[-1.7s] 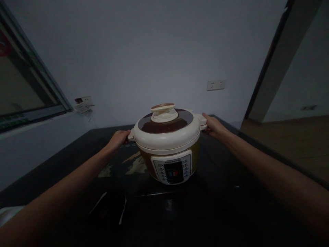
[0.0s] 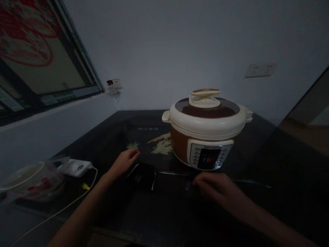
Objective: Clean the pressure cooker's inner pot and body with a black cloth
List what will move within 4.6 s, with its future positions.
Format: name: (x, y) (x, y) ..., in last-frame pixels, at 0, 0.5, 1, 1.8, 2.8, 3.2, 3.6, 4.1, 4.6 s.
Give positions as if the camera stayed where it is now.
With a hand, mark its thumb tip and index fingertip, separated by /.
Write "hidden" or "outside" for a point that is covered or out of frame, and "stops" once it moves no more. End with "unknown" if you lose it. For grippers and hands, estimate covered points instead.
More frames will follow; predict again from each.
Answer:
black cloth with white lining: (141, 178) (142, 177) (151, 181) (213, 195) (213, 196) (213, 195) (211, 188) stops
left hand: (140, 153)/(140, 155) (136, 170)/(138, 166) (145, 176)/(145, 177) (194, 189)/(194, 181) (197, 200)/(203, 186) (195, 199)/(202, 187) (191, 191)/(201, 184) (170, 135)/(175, 128) (165, 106)/(166, 105)
right hand: (197, 181)/(194, 187) (151, 174)/(152, 167) (162, 181)/(160, 174) (218, 191)/(217, 182) (222, 196)/(213, 184) (222, 197)/(212, 181) (223, 198)/(211, 182) (260, 156)/(247, 152) (197, 93)/(192, 88)

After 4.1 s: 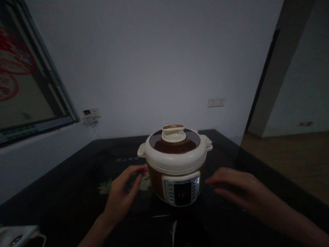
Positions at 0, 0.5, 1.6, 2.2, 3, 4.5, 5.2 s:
hinged pressure cooker lid: (175, 146) (175, 149) (176, 150) (175, 150) (174, 149) (174, 149) (175, 137)
left hand: (141, 177)/(146, 169) (140, 141)/(141, 139) (143, 141)/(146, 137) (146, 143)/(148, 139) (147, 143)/(148, 139) (146, 144)/(148, 143) (149, 142)/(147, 132)
right hand: (214, 191)/(206, 187) (166, 130)/(163, 125) (161, 131)/(166, 129) (160, 130)/(166, 128) (160, 128)/(167, 127) (162, 129)/(163, 129) (169, 116)/(169, 115)

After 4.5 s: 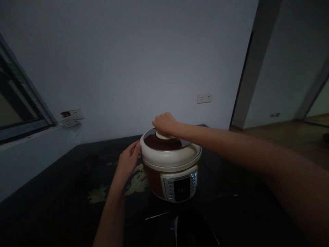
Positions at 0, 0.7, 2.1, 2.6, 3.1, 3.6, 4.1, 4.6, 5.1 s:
hinged pressure cooker lid: (170, 146) (169, 134) (219, 99) (225, 103) stops
left hand: (141, 143)/(142, 142) (144, 140)/(141, 131) (244, 97)/(249, 73) (242, 116)/(255, 97) (230, 113)/(242, 96) (178, 111)/(180, 106) (141, 137)/(142, 138) (146, 137)/(146, 139) (146, 139)/(145, 139)
right hand: (157, 127)/(157, 127) (162, 113)/(162, 112) unknown

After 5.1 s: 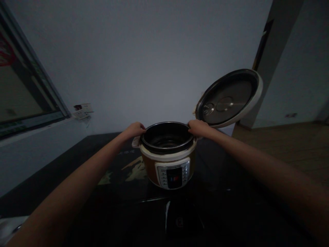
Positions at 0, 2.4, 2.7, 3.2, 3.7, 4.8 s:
black inner pot: (168, 137) (70, 221) (91, 224) (100, 225) (103, 222) (104, 221)
left hand: (145, 132)/(145, 132) (20, 211)/(31, 191) (56, 213)/(57, 199) (70, 207)/(70, 201) (71, 206)/(73, 201) outside
right hand: (187, 131)/(189, 128) (132, 186)/(126, 165) (137, 204)/(130, 184) (141, 206)/(134, 185) (143, 203)/(136, 185) (202, 205)/(196, 200)

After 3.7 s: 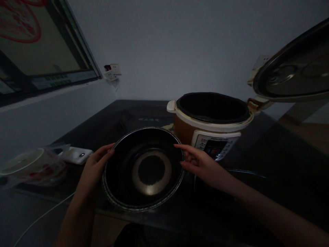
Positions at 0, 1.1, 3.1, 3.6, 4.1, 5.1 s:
black cloth with white lining: (209, 192) (209, 192) hidden (97, 155) (93, 165) hidden
black inner pot: (144, 168) (154, 168) (154, 168) (147, 169) (148, 176) (157, 205)
left hand: (118, 149)/(117, 146) (192, 215)/(208, 206) unknown
right hand: (181, 164)/(172, 147) (249, 183)/(237, 177) (215, 188)/(207, 186) (186, 163)/(187, 149) (182, 179)/(185, 156) outside/(209, 192)

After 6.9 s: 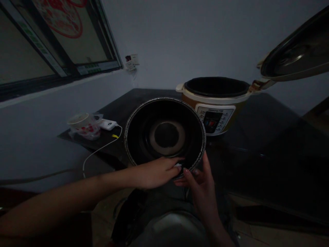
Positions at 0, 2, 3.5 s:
black cloth with white lining: (178, 165) (167, 165) hidden
black inner pot: (165, 139) (165, 142) (161, 148)
left hand: (184, 169)/(193, 165) (176, 187)/(179, 166) unknown

